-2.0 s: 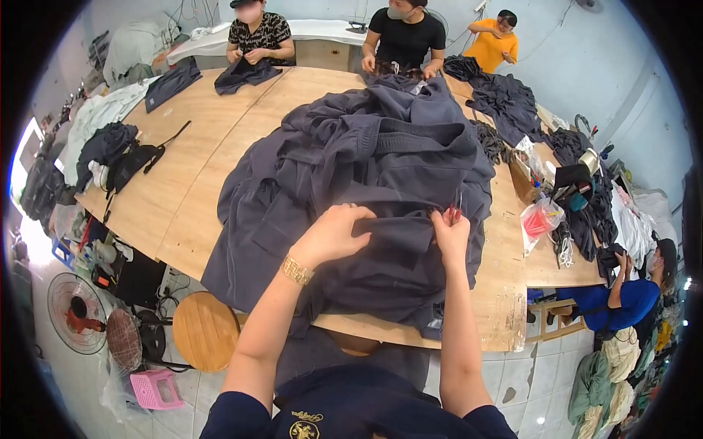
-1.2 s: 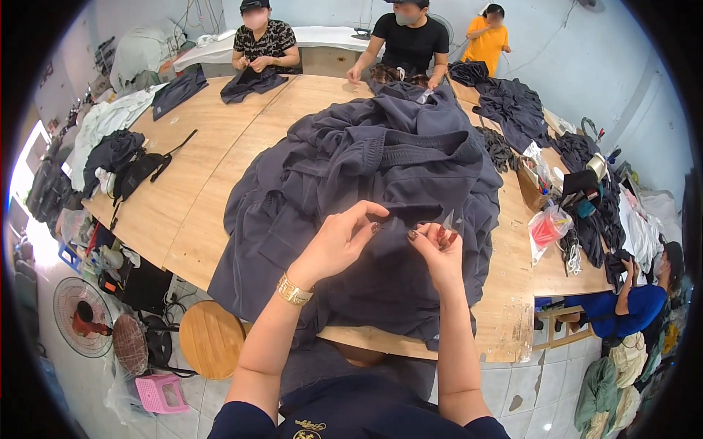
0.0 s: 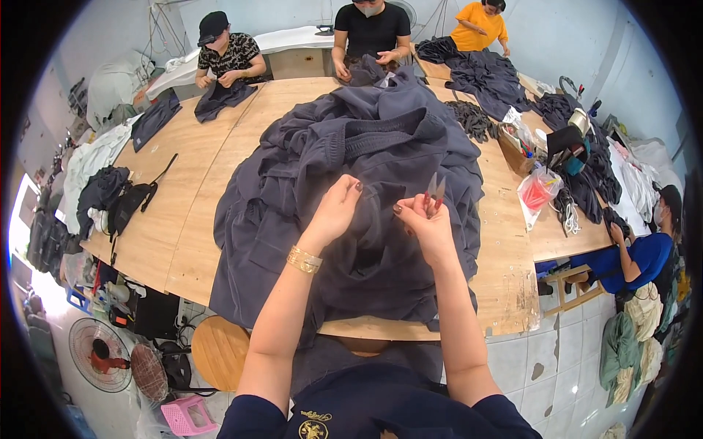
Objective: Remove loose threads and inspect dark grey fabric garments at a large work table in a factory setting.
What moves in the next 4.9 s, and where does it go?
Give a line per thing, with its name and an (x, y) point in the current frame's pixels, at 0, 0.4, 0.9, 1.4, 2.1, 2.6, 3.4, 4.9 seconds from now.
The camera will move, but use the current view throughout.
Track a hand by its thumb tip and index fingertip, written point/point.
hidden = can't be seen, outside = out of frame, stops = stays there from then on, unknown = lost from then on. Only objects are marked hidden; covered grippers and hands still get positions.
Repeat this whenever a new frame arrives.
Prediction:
red-handled thread snips: (434, 194) (441, 202) (447, 210) (418, 211) (370, 228) (388, 218) (393, 216) (392, 226)
left hand: (359, 188)/(359, 191) (378, 228)/(389, 205) (365, 231)/(375, 221) (353, 221)/(352, 213) (352, 203)/(353, 202) (341, 197)/(345, 197) (347, 218)/(350, 216) (355, 240)/(353, 233)
right hand: (398, 209)/(422, 221) (397, 214)/(423, 230) (401, 221)/(428, 237) (408, 216)/(397, 235) (365, 240)/(383, 245) (377, 225)/(383, 238) (374, 223)/(371, 224) (381, 230)/(365, 244)

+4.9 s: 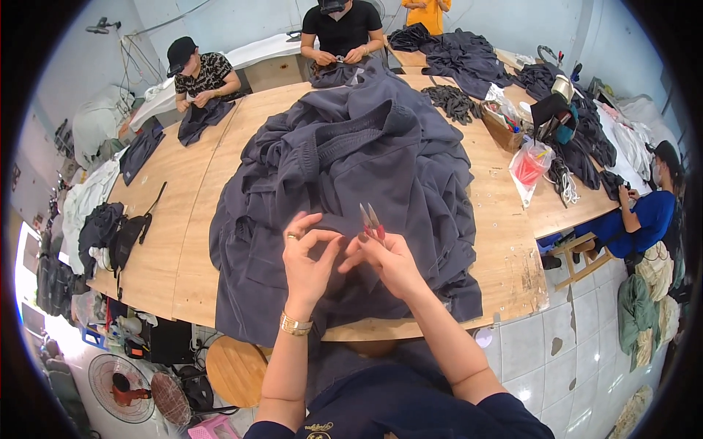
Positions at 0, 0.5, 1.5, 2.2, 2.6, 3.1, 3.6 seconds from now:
red-handled thread snips: (373, 225) (386, 228) (444, 213) (431, 256) (445, 215) (444, 200) (442, 196)
dark grey shorts with elastic waistband: (362, 200) (354, 209) (363, 213) (364, 217) (373, 220) (365, 217) (368, 216)
left hand: (340, 243)/(336, 237) (331, 225)/(330, 228) (327, 259)/(322, 243) (370, 292)/(369, 278) (330, 224)/(330, 220) (310, 203)/(314, 199) (332, 227)/(325, 182)
right hand: (362, 231)/(349, 247) (385, 233)/(379, 255) (425, 222)/(434, 237) (423, 270)/(431, 257) (416, 218)/(431, 220) (415, 213)/(429, 209) (418, 206)/(429, 205)

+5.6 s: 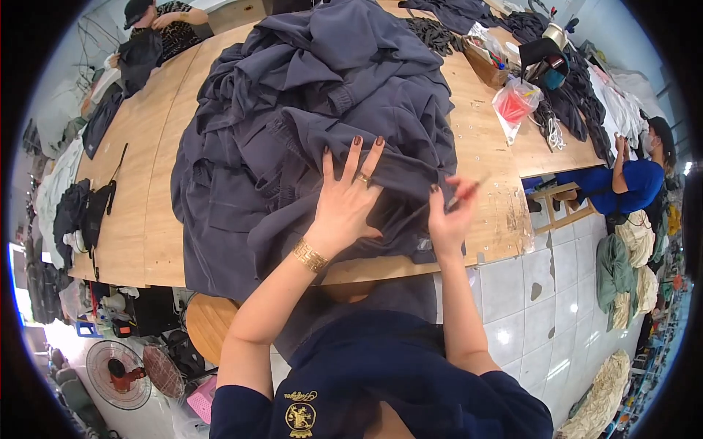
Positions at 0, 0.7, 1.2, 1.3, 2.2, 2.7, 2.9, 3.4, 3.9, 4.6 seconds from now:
red-handled thread snips: (470, 191) (445, 200) (450, 167) (445, 166) (389, 198) (376, 198) (406, 177) (408, 184) (409, 188) (368, 168)
dark grey shorts with elastic waistband: (357, 192) (371, 191) (362, 199) (359, 203) (321, 233) (322, 234) (323, 235) (323, 235) (321, 237) (324, 255)
left hand: (372, 235)/(376, 191) (395, 208)/(398, 192) (373, 211)/(375, 193) (361, 206)/(365, 192) (341, 223)/(334, 217) (340, 225)/(333, 217) (338, 225)/(332, 217) (337, 226)/(333, 219) (348, 258)/(344, 245) (295, 202)/(299, 191)
right hand: (430, 186)/(445, 186) (414, 204)/(438, 203) (425, 183)/(424, 161) (420, 183)/(423, 162) (355, 206)/(372, 203) (352, 208)/(362, 198) (366, 195)/(385, 193) (365, 199)/(384, 196) (376, 204)/(398, 202) (339, 193)/(351, 186)

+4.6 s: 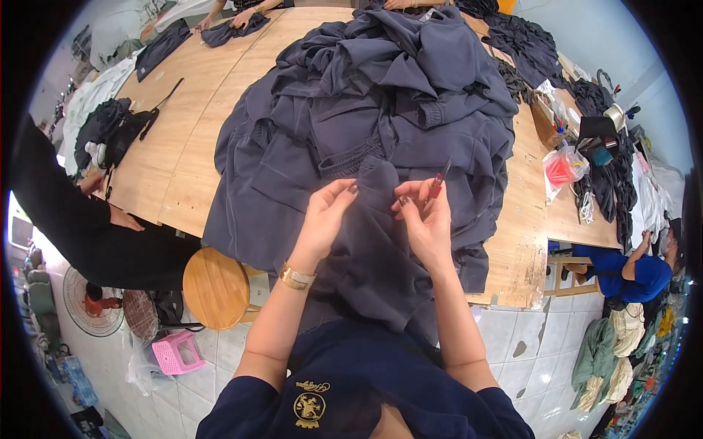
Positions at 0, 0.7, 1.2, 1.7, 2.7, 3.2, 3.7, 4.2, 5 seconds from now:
red-handled thread snips: (437, 185) (416, 201) (401, 213) (389, 227) (417, 213) (446, 202) (490, 188) (584, 211) (502, 187)
dark grey shorts with elastic waistband: (368, 252) (369, 251) (367, 255) (366, 257) (369, 257) (362, 252) (361, 246) (380, 224) (376, 190)
left hand: (356, 192)/(361, 183) (354, 193)/(348, 170) (360, 223)/(360, 188) (355, 218)/(357, 202) (374, 226)/(362, 196) (339, 181)/(326, 143) (389, 192)/(382, 159) (266, 212)/(266, 184) (332, 141)/(316, 133)
right hand: (402, 199)/(416, 196) (403, 206)/(410, 218) (391, 220)/(401, 230) (380, 237)/(401, 242) (400, 221)/(407, 233) (405, 218)/(422, 215) (423, 202)/(457, 200) (531, 223)/(552, 213) (470, 169)/(482, 179)

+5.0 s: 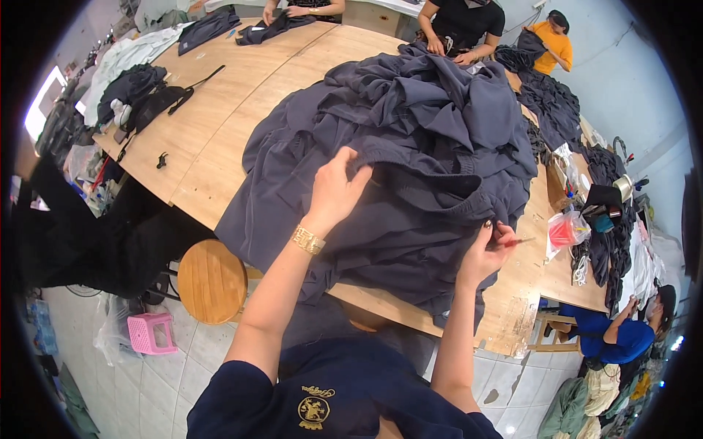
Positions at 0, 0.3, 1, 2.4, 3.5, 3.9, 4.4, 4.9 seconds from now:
red-handled thread snips: (512, 243) (465, 210) (421, 184) (579, 256) (434, 238) (422, 269) (410, 255) (405, 253)
dark grey shorts with elastic waistband: (401, 225) (386, 216) (372, 216) (427, 247) (347, 238) (330, 244) stops
left hand: (371, 170)/(356, 158) (378, 141)/(360, 132) (394, 212)/(390, 211) (353, 240)/(346, 225) (322, 246)/(309, 226) (359, 274)/(343, 228) (363, 278)/(352, 239) (359, 266)/(351, 246)
right hand: (487, 222)/(496, 232) (439, 204)/(458, 201) (411, 197)/(425, 191) (547, 261)/(562, 233) (419, 240)/(427, 240) (409, 268)/(425, 272) (401, 255)/(404, 249) (398, 256)/(403, 253)

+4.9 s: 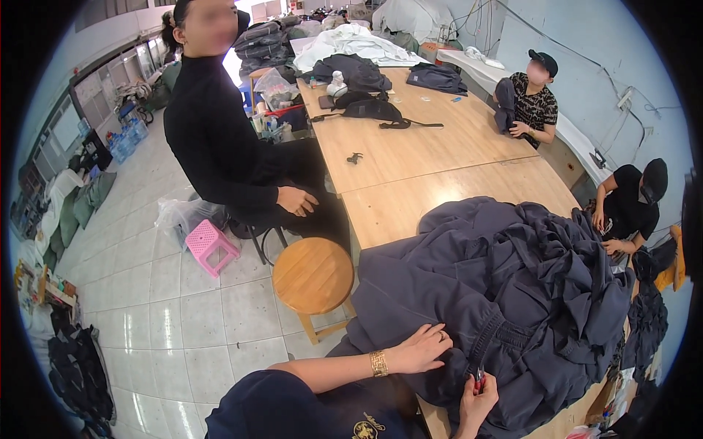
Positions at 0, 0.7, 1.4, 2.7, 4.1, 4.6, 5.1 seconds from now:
red-handled thread snips: (479, 380) (473, 383) (478, 373) (520, 391) (497, 373) (486, 381) (466, 383)
dark grey shorts with elastic waistband: (437, 333) (432, 348) (445, 343) (451, 342) (445, 356) (439, 364) (437, 365)
left hand: (440, 364)/(448, 346) (444, 350)/(450, 339) (425, 327)/(431, 317) (451, 322)/(452, 308) (455, 374)/(474, 349) (458, 368)/(466, 352) (458, 360)/(455, 348)
right hand: (473, 378)/(477, 378) (469, 379)/(473, 389) (471, 370)/(471, 378) (504, 378)/(503, 386) (472, 367)/(477, 382) (468, 367)/(470, 369) (458, 381)/(462, 394)

